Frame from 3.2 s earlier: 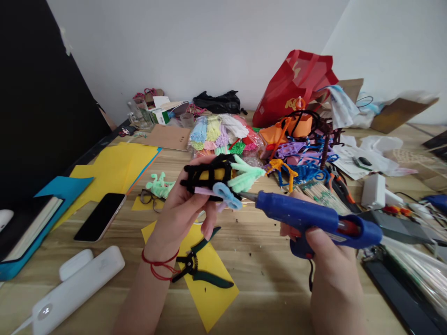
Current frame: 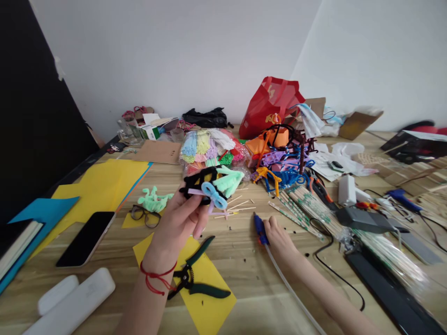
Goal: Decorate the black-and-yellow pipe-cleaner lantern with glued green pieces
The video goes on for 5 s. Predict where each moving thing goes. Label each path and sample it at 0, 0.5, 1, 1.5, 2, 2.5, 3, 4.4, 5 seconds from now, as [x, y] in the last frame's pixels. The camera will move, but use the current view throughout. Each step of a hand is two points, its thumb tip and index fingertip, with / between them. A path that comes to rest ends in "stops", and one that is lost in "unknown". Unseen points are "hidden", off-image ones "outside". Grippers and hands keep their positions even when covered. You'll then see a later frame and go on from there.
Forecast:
black-and-yellow pipe-cleaner lantern: [210, 182] [214, 188] [216, 187] [217, 184] [217, 183] [218, 184] [219, 185] stops
blue hot glue gun: [261, 230] [258, 223] stops
small light-green pipe-cleaner piece: hidden hidden hidden hidden [265, 183] [248, 199] [256, 195] [247, 196] [249, 197]
left hand: [204, 192]/[207, 199] [212, 194]/[214, 195] [209, 198]/[215, 200] [212, 193]/[216, 182] [211, 190]/[215, 177] [212, 193]/[215, 174] [213, 193]/[216, 175] [216, 195]/[220, 175] [215, 194]/[219, 176]
right hand: [271, 235]/[264, 231] [257, 230]/[260, 223] [275, 200]/[262, 188] [269, 180]/[270, 182] [264, 188]/[263, 174] [249, 205]/[254, 198] [255, 202]/[262, 205] [248, 201]/[257, 198] [252, 205]/[261, 200]

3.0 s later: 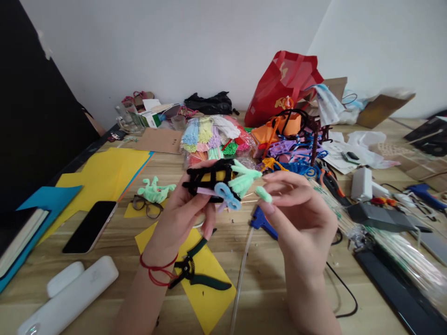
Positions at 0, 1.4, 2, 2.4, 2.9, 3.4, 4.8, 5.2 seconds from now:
black-and-yellow pipe-cleaner lantern: [219, 180] [223, 182] [221, 181] [222, 181] [224, 182] [225, 182] [230, 186] [232, 188]
small light-green pipe-cleaner piece: [263, 194] [253, 194] [254, 197] [252, 193] [251, 192] [251, 192] hidden hidden
left hand: [212, 189]/[216, 167] [215, 192]/[220, 168] [214, 190]/[220, 169] [214, 191]/[219, 168] [216, 191]/[219, 165] [218, 192]/[221, 167] [218, 193]/[226, 173] [218, 195]/[227, 175]
right hand: [262, 202]/[271, 207] [254, 200]/[264, 198] [257, 205]/[271, 203] [254, 201]/[266, 199] [256, 199]/[260, 194] [257, 198]/[259, 195] [256, 199]/[263, 186] [257, 198]/[267, 191]

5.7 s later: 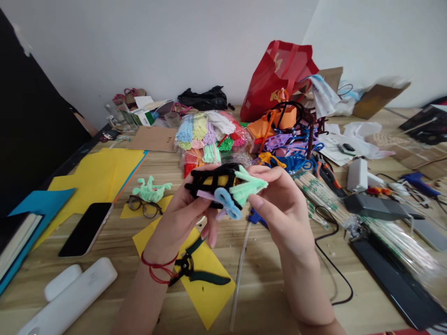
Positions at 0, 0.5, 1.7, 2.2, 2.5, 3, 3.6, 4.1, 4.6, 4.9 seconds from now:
black-and-yellow pipe-cleaner lantern: [223, 183] [223, 182] [221, 183] [216, 179] [214, 180] [212, 176] [202, 175] [200, 176] stops
left hand: [210, 193]/[218, 166] [211, 193]/[220, 195] [209, 191]/[219, 182] [208, 189]/[211, 169] [209, 194]/[210, 169] [201, 186]/[206, 185] [194, 192]/[193, 163] [197, 196]/[190, 165] [199, 201]/[191, 171] [196, 203]/[189, 171]
right hand: [247, 198]/[259, 185] [249, 193]/[258, 182] [246, 194]/[257, 185] [247, 192]/[251, 172] [239, 201]/[246, 171] [241, 208]/[257, 189] [238, 207]/[228, 200] [239, 207]/[229, 199] [240, 207]/[235, 196] [243, 203]/[238, 198]

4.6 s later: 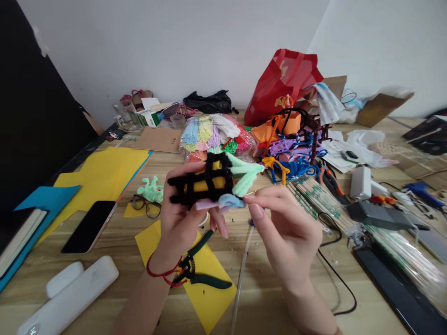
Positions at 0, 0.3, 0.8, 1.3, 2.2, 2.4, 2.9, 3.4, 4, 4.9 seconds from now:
black-and-yellow pipe-cleaner lantern: [212, 181] [214, 182] [213, 182] [211, 185] [220, 177] [221, 178] [220, 179] [211, 177] [214, 181] [209, 178]
left hand: [211, 202]/[206, 173] [208, 204]/[203, 172] [211, 200]/[203, 172] [216, 200]/[200, 175] [211, 190]/[216, 193] [210, 192]/[216, 199] [213, 195]/[212, 167] [208, 194]/[205, 168] [215, 198]/[206, 172] [211, 191]/[203, 167]
right hand: [249, 210]/[248, 199] [253, 206]/[249, 201] [257, 205]/[248, 200] [262, 203]/[249, 197] [263, 207]/[249, 200] [260, 205]/[251, 203] [251, 197]/[251, 207] [263, 200]/[267, 207] [250, 206]/[271, 203] [313, 174]/[330, 181]

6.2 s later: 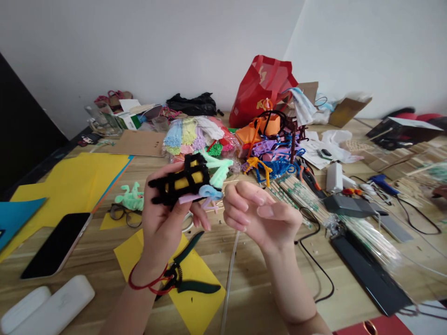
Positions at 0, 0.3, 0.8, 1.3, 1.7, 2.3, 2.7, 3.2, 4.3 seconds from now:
black-and-yellow pipe-cleaner lantern: [188, 180] [187, 179] [184, 179] [181, 178] [177, 176] stops
left hand: [194, 195]/[184, 173] [192, 196]/[182, 174] [187, 196]/[177, 171] [184, 193]/[175, 168] [180, 192]/[172, 165] [182, 193]/[171, 165] [181, 192]/[171, 166] stops
right hand: [265, 216]/[263, 208] [254, 213]/[261, 210] [255, 226]/[261, 215] [254, 213]/[247, 221] [247, 205]/[247, 211] [258, 205]/[254, 209] [261, 206]/[262, 208] [263, 214]/[262, 220] [256, 217]/[252, 219]

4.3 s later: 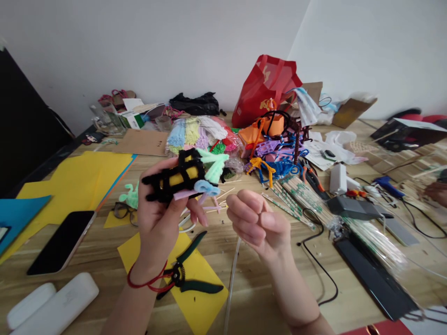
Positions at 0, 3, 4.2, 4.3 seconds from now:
black-and-yellow pipe-cleaner lantern: [183, 176] [212, 217] stops
right hand: [266, 219]/[260, 221] [214, 211]/[211, 216] [222, 202]/[220, 203] [222, 202]/[220, 203]

